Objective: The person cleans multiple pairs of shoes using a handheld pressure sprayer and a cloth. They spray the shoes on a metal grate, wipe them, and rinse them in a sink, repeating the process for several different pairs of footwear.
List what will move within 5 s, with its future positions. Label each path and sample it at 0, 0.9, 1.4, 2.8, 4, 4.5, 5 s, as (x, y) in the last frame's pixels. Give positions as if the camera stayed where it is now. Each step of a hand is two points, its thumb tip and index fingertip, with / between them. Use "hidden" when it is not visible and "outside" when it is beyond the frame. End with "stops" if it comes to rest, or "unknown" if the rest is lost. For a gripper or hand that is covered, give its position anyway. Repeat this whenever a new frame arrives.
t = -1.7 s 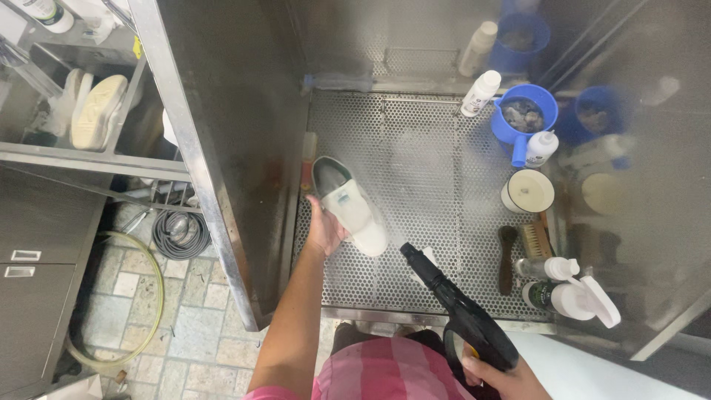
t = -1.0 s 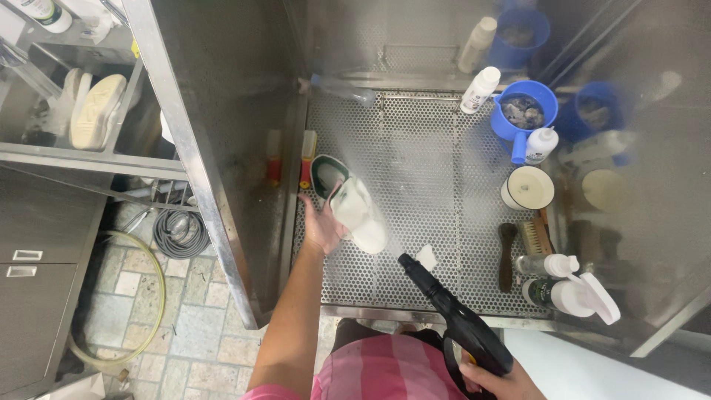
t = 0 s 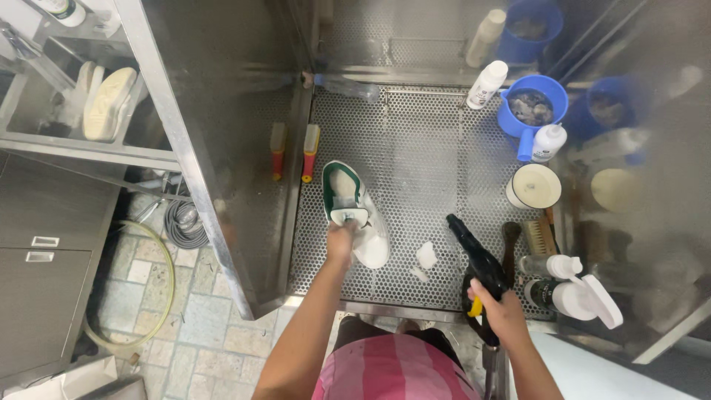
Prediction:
black pressure spray gun: (483, 267) (494, 238) (494, 238) (494, 238) hidden hidden hidden
white sneaker with green lining: (355, 214) (354, 218) (379, 228) (324, 305) outside outside outside
left hand: (354, 222)/(352, 216) (338, 209)/(317, 185) (343, 238)/(349, 230) (281, 366)/(277, 354) outside outside outside
right hand: (475, 286)/(474, 287) (454, 287)/(466, 266) (373, 289)/(412, 236) (359, 292)/(359, 280) outside outside outside

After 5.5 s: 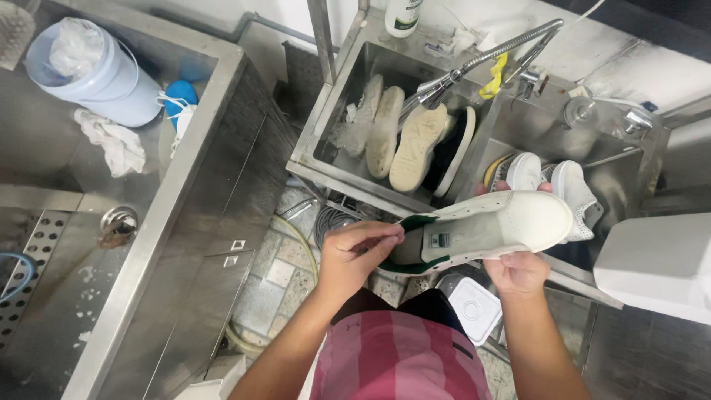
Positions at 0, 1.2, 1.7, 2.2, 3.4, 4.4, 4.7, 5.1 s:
white sneaker with green lining: (478, 231) (382, 135) (382, 151) (375, 161) (378, 151) stops
white sneaker with patterned heel: (579, 198) (579, 198) (579, 198) (579, 198) (579, 198) (571, 198) (565, 191) (579, 225)
white sneaker with patterned heel: (522, 173) (522, 173) (522, 173) (522, 173) (522, 173) (522, 173) (519, 188) (537, 212)
left hand: (391, 242)/(398, 230) (338, 139)/(319, 119) (383, 176)/(384, 139) (393, 183)/(386, 135) (432, 172)/(414, 129) (372, 196)/(370, 188) (385, 196)/(384, 187) (471, 210)/(469, 208)
right hand: (506, 261)/(543, 184) (452, 230)/(452, 218) (488, 286)/(487, 278) (476, 290)/(475, 283) (488, 314)/(487, 308) (519, 239)/(539, 222) (524, 220)/(539, 217) (566, 232)/(567, 237)

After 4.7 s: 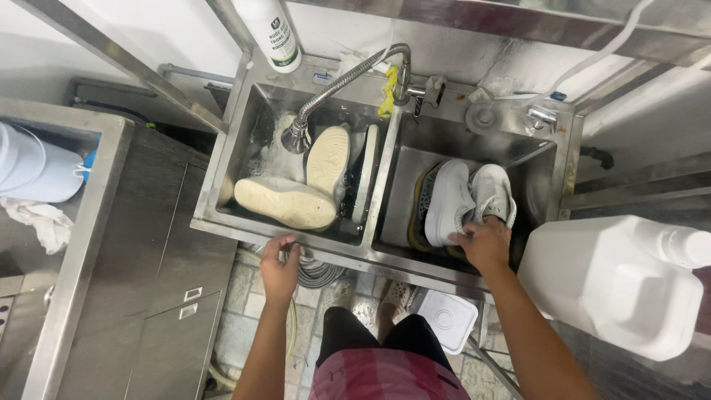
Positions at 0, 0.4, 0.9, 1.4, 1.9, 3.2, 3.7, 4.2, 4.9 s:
white sneaker with patterned heel: (492, 198) (499, 242) (507, 314) outside outside outside outside outside outside
white sneaker with patterned heel: (448, 202) (453, 233) (422, 240) (438, 399) outside (549, 323) stops
left hand: (294, 247)/(291, 239) (378, 247)/(384, 241) (401, 263)/(419, 262) outside outside outside outside outside (710, 344)/(688, 338)
right hand: (450, 239)/(466, 232) (470, 255)/(478, 258) (506, 385)/(498, 349) outside outside outside outside outside outside

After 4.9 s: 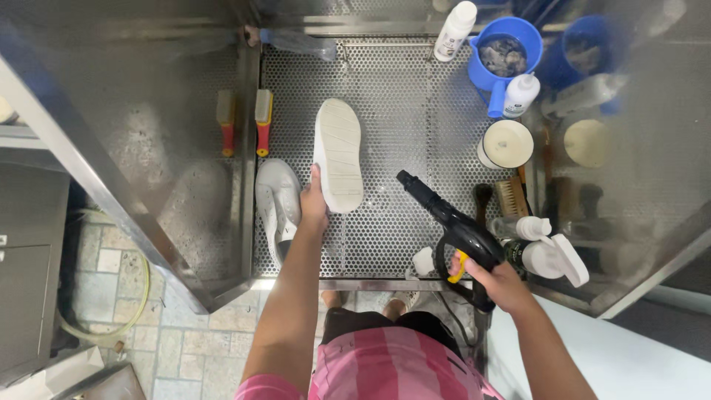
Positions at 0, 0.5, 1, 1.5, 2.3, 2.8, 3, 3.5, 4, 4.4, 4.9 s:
black pressure spray gun: (464, 233) (491, 285) (503, 274) (472, 292) (486, 293) (476, 309) (475, 295) (477, 288) (481, 282) stops
white sneaker with patterned heel: (339, 156) (351, 150) (343, 154) (370, 175) (380, 145) (383, 138) (381, 134) (384, 133) (379, 134) (380, 175) (401, 190)
left hand: (313, 166)/(329, 174) (335, 157)/(328, 177) (319, 151)/(348, 152) (344, 160)/(362, 171) (369, 162)/(363, 161) (370, 158)/(381, 156) (370, 157)/(380, 155) (369, 158)/(378, 156) (375, 158)/(381, 160) (364, 180)/(355, 175) (368, 203)/(351, 190)
right hand: (463, 262)/(457, 259) (515, 311)/(494, 318) (511, 309)/(491, 306) (473, 325)/(473, 330) (476, 326)/(475, 320) (467, 343)/(471, 346) (465, 329)/(468, 333) (468, 319)/(470, 322) (473, 312)/(473, 308) (466, 311)/(465, 308) (466, 308)/(466, 306)

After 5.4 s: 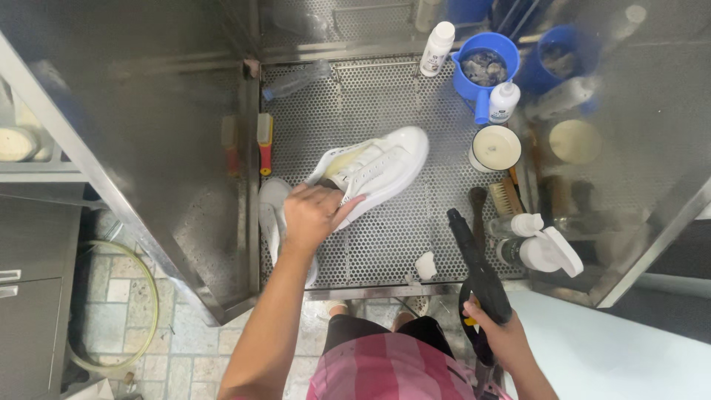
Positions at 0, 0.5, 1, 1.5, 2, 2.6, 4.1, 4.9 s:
black pressure spray gun: (483, 280) (470, 286) (418, 259) (412, 234) (416, 238) (414, 242) (418, 242) (420, 245)
white sneaker with patterned heel: (367, 176) (369, 187) (370, 186) (361, 200) (363, 201) (364, 207) stops
left hand: (359, 199)/(336, 204) (373, 211)/(375, 176) (369, 179)/(348, 143) (372, 216)/(373, 196) (376, 224)/(365, 211) (366, 235)/(390, 197) stops
right hand: (469, 306)/(470, 305) (460, 315)/(462, 315) (414, 284)/(422, 286) (408, 258)/(415, 259) (413, 263)/(420, 263) (413, 265)/(423, 259) (416, 265)/(426, 271) (415, 268)/(424, 272)

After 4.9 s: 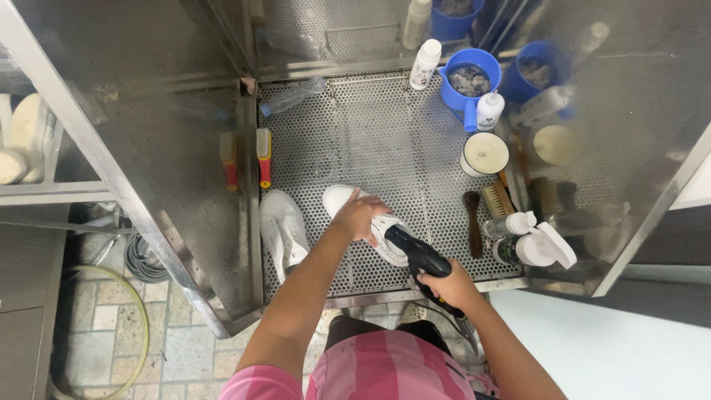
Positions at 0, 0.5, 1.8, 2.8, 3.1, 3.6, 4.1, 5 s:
black pressure spray gun: (423, 256) (424, 254) (470, 286) (465, 279) (464, 279) (454, 289) (465, 266) (478, 225)
white sneaker with patterned heel: (367, 223) (367, 222) (372, 180) (350, 171) (348, 169) (359, 182) (359, 182) (380, 234)
left hand: (372, 248)/(391, 213) (372, 247)/(391, 212) (376, 183)/(341, 171) (337, 181)/(329, 171) (334, 183)/(329, 171) (340, 192)/(322, 168) (349, 213)/(328, 174) (379, 243)/(362, 226)
right hand: (420, 278)/(428, 283) (420, 277)/(431, 284) (464, 309)/(466, 310) (458, 302)/(464, 308) (455, 305)/(458, 306) (446, 316)/(450, 314) (456, 277)/(473, 274) (405, 273)/(405, 259)

